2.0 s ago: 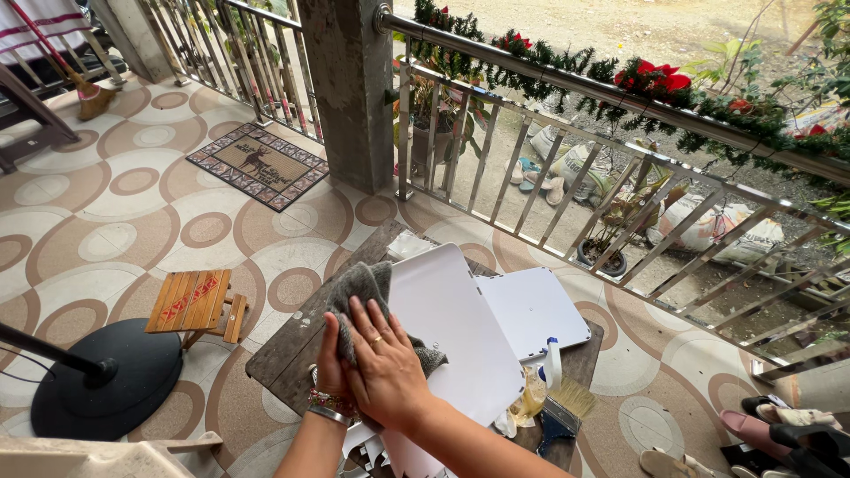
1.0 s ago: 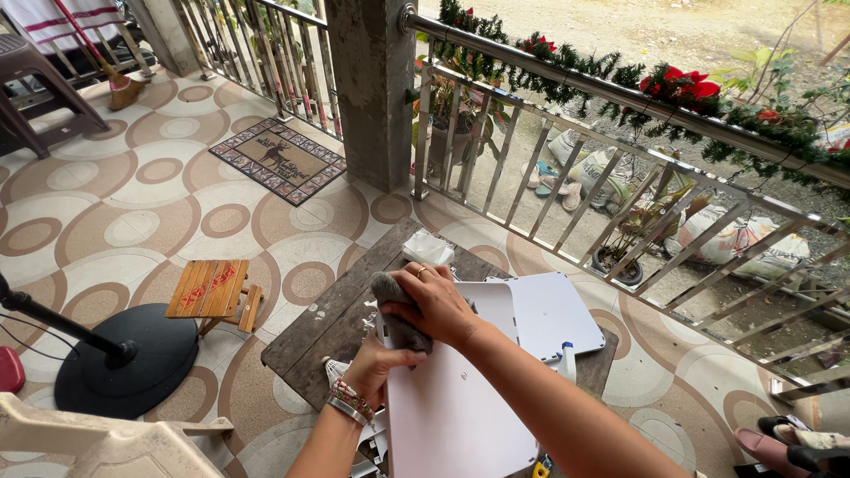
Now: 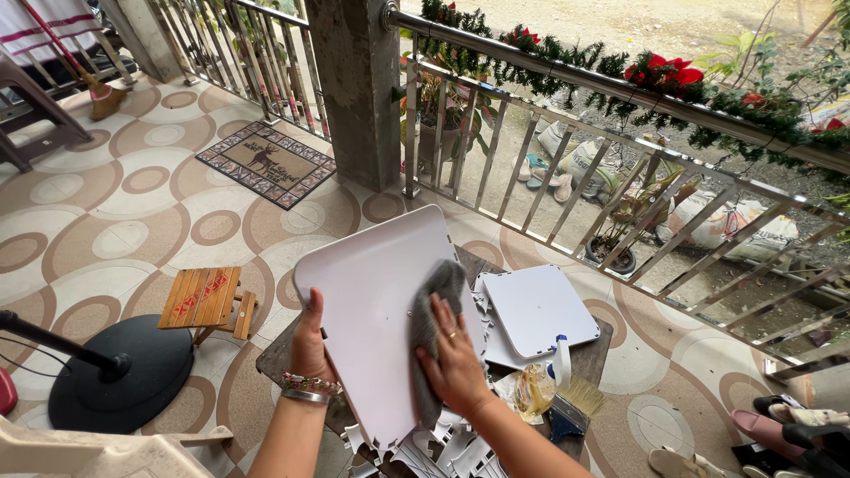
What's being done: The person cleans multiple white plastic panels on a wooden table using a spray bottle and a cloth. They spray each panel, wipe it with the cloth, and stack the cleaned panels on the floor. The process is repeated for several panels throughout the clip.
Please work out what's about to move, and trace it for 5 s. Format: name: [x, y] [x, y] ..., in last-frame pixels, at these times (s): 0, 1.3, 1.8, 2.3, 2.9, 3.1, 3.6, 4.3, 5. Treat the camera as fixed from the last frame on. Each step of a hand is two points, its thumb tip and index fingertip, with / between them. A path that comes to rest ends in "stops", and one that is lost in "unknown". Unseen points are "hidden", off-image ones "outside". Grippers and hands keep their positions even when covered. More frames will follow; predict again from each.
white square plastic panel: [386, 319] [386, 273] [383, 279] [372, 342] [376, 334] [384, 340] [401, 336] [394, 299] [211, 353]
gray cleaning cloth: [437, 329] [437, 333] [482, 285] [474, 410] [499, 474] [480, 468] stops
paintbrush with blue and yellow handle: [568, 416] [568, 416] [568, 416] [568, 416] [568, 416] [568, 416] [571, 413] [598, 282] [242, 361]
left hand: [314, 291]/[343, 283] [274, 284]/[305, 264] [273, 312]/[323, 330] [309, 349]/[324, 347] [315, 344]/[319, 333] [324, 345]/[326, 335] [344, 336]/[344, 323] [341, 306]/[355, 305] [142, 384]/[166, 374]
right hand: [418, 347]/[428, 303] [420, 336]/[454, 305] [484, 274]/[481, 263] [496, 427]/[478, 400] outside/[496, 457] [513, 470]/[519, 441] [530, 462]/[539, 445] [638, 327]/[616, 300] [310, 327]/[302, 329]

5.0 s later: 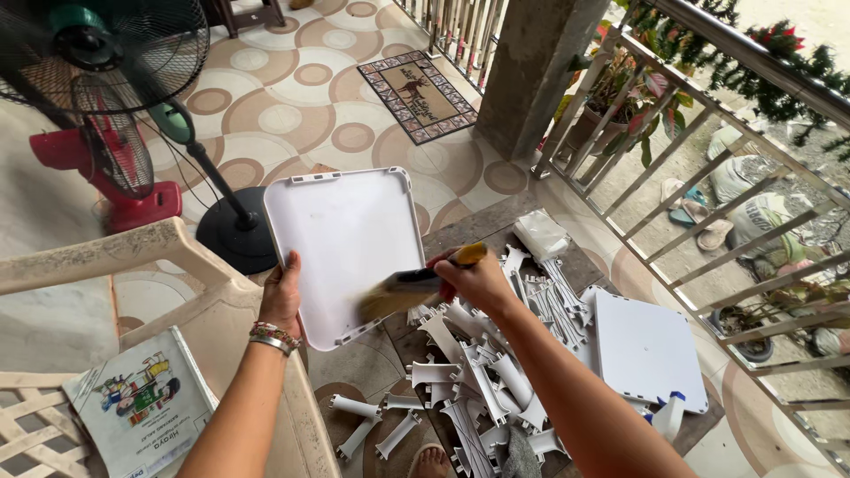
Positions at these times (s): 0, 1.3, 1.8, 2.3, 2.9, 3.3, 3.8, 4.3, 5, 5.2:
white square plastic panel: [348, 252] [419, 294] [441, 292] [427, 268] [480, 278] [543, 306] [527, 304] [526, 270] [503, 278] [488, 273]
paintbrush with blue and yellow handle: [409, 285] [440, 240] [479, 214] [556, 236] outside outside outside stops
spray bottle with yellow liquid: [664, 420] [664, 420] [664, 420] [664, 420] [664, 420] [664, 420] [664, 434] [633, 436] [637, 408] [642, 430]
left hand: [295, 253]/[311, 253] [372, 274]/[384, 276] [395, 270]/[402, 277] [379, 258]/[387, 258] [433, 271]/[443, 267] [497, 287]/[505, 291] [486, 291]/[490, 293] [477, 264]/[482, 263] [456, 274]/[458, 274] [447, 271]/[450, 270]
right hand: [440, 272]/[431, 269] [454, 267]/[444, 258] [484, 240]/[475, 233] [531, 254]/[530, 241] outside outside [612, 412]/[667, 405] [570, 379]/[572, 381] [610, 388]/[633, 361] [623, 401]/[658, 396]

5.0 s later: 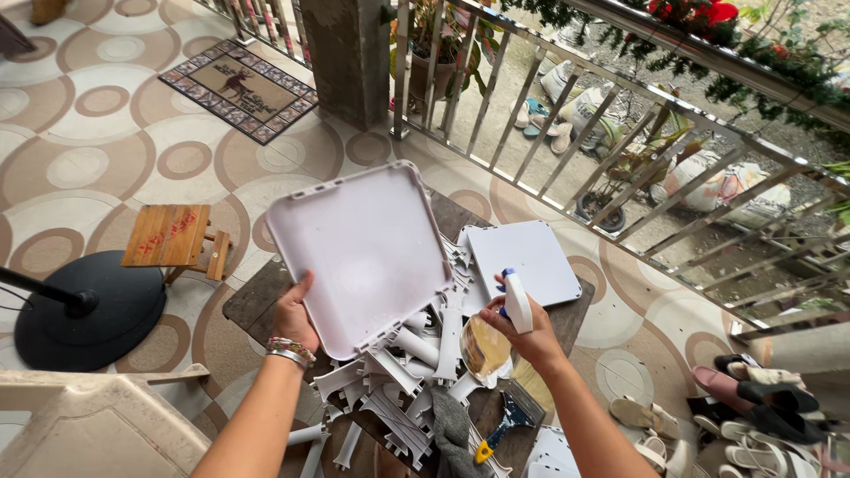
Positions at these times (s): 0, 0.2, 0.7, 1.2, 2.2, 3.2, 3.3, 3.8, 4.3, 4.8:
white square plastic panel: [361, 258] [343, 260] [345, 268] [352, 278] [408, 334] [354, 240] [356, 244] [352, 226] [358, 219] [357, 214]
gray cleaning cloth: [453, 434] [453, 434] [453, 434] [444, 398] [410, 262] [400, 307] [426, 280] [404, 290] [399, 297] [420, 275]
spray bottle with yellow liquid: [497, 329] [521, 338] [515, 353] stops
left hand: [309, 275]/[318, 272] [294, 277]/[306, 272] [296, 286]/[311, 278] [300, 288]/[320, 285] [399, 361]/[405, 321] [309, 258]/[335, 247] [307, 259]/[338, 246] [307, 253]/[327, 243] [313, 248]/[333, 240] [313, 250]/[333, 237]
right hand: [484, 317]/[495, 283] [506, 318]/[531, 299] [499, 358]/[534, 360] [445, 386]/[452, 376] [416, 247]/[419, 238] [400, 325]/[402, 298] [425, 290]/[424, 264] [403, 299]/[410, 285] [394, 332]/[396, 313] [416, 295]/[419, 277]

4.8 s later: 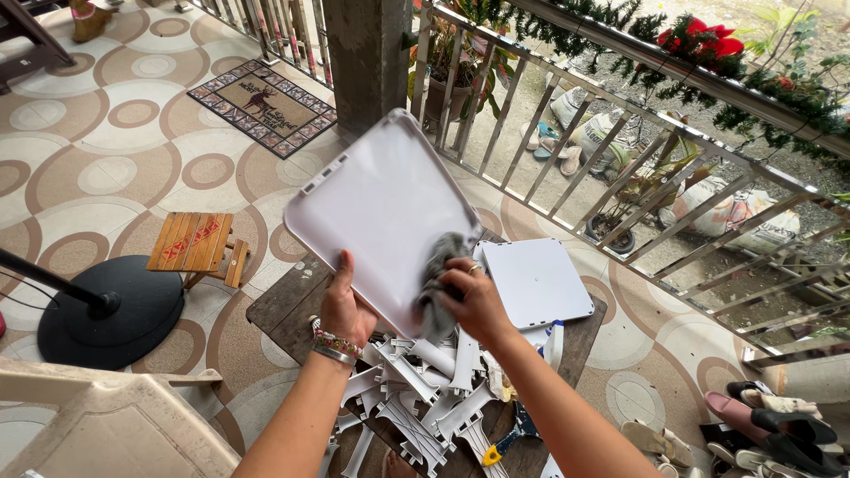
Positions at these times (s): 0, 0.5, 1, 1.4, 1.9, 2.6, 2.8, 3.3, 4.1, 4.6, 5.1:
white square plastic panel: [385, 223] [425, 249] [316, 288] [241, 250] [282, 267] [426, 332] [441, 331] [441, 336] [416, 301] [427, 297] [438, 288]
gray cleaning cloth: [444, 281] [518, 236] [450, 251] [405, 264] [400, 238] [434, 265] [398, 263] [441, 265] [405, 296] [474, 234] [425, 252]
left hand: [346, 255]/[361, 245] [316, 324]/[395, 281] [282, 287]/[291, 287] [209, 304]/[220, 266] [250, 291]/[251, 279] [391, 335]/[393, 298] [401, 317]/[401, 287] [391, 324]/[402, 285] [369, 285]/[373, 268] [364, 275]/[376, 264] [377, 255]/[394, 249]
right hand: [437, 301]/[441, 284] [522, 227]/[515, 226] [472, 228]/[468, 226] [423, 246]/[422, 241] [403, 245]/[421, 214] [426, 257]/[425, 234] [387, 284]/[384, 255] [437, 271]/[448, 240] [396, 318]/[400, 284] [453, 240]/[465, 210] [402, 280]/[410, 243]

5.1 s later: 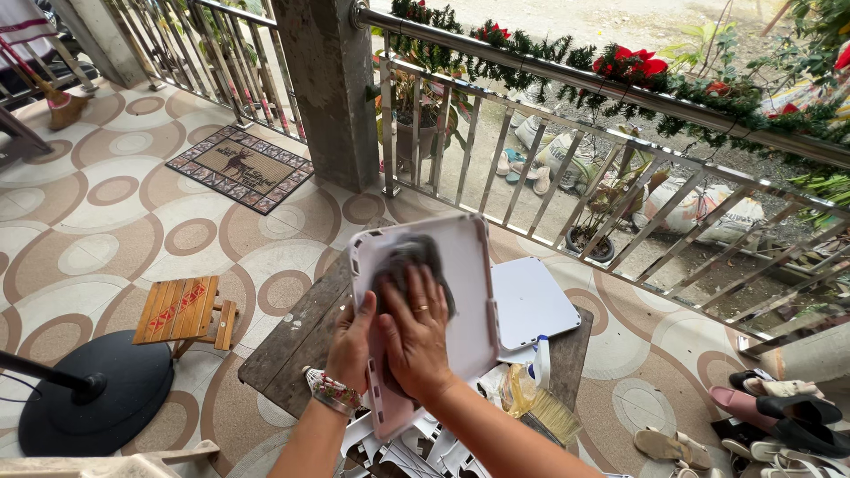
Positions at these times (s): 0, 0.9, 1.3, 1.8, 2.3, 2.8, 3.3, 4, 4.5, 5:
white square plastic panel: [425, 319] [367, 290] [384, 303] [364, 297] [402, 332] [408, 343] [412, 356] [451, 312] [605, 343] outside
gray cleaning cloth: [409, 285] [406, 348] [451, 275] [499, 314] [470, 306] [484, 297] [452, 293] [535, 288] outside outside
left hand: [364, 294]/[380, 287] [295, 282]/[313, 272] [325, 294]/[337, 284] [293, 291]/[305, 281] [333, 304]/[345, 323] [344, 306]/[354, 324] [375, 316]/[381, 323] [404, 328]/[414, 313] [549, 387]/[602, 412] [759, 434]/[740, 468]
right hand: [390, 314]/[393, 279] [407, 395]/[390, 366] [434, 288]/[433, 260] [523, 291]/[519, 278] [476, 266]/[471, 264] [490, 281]/[497, 249] [432, 265]/[432, 251] [583, 280]/[559, 264] [686, 414]/[661, 392] outside

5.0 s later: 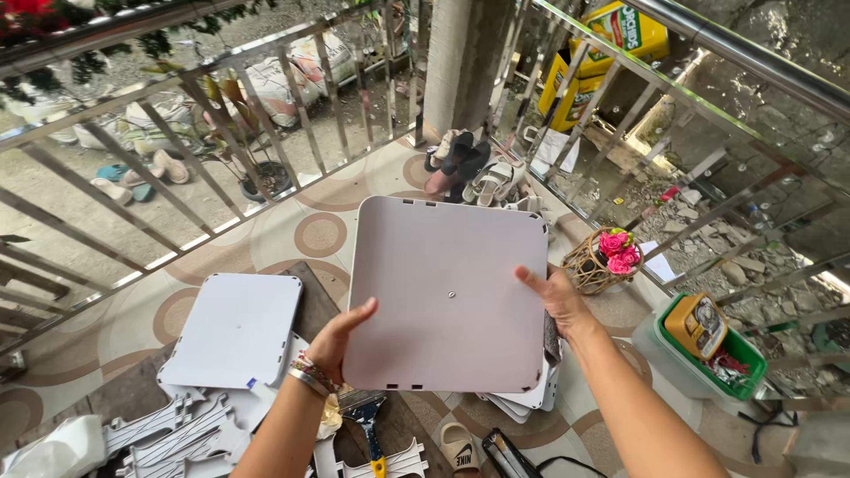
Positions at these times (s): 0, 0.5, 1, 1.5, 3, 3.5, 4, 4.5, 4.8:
white square plastic panel: [450, 295] [501, 343] [484, 371] [502, 369] [411, 348] stops
gray cleaning cloth: [551, 332] [486, 298] [491, 383] [548, 412] [319, 350] [313, 355] stops
spray bottle with yellow liquid: [312, 405] [312, 405] [312, 405] [312, 405] [312, 405] [312, 405] [276, 424] outside outside
white square plastic panel: [236, 329] [236, 329] hidden hidden [225, 345] [94, 355] [69, 420] outside outside
left hand: [363, 295]/[392, 307] [478, 322]/[486, 325] [466, 336]/[465, 345] [467, 339]/[450, 335] [229, 387]/[223, 402] [126, 400]/[104, 389] [73, 471]/[87, 462] outside outside
right hand: [523, 268]/[516, 262] [486, 307]/[491, 279] [498, 384]/[497, 367] [549, 375]/[551, 379] [287, 359]/[294, 334] [286, 457]/[261, 393] [238, 461]/[227, 409] outside outside

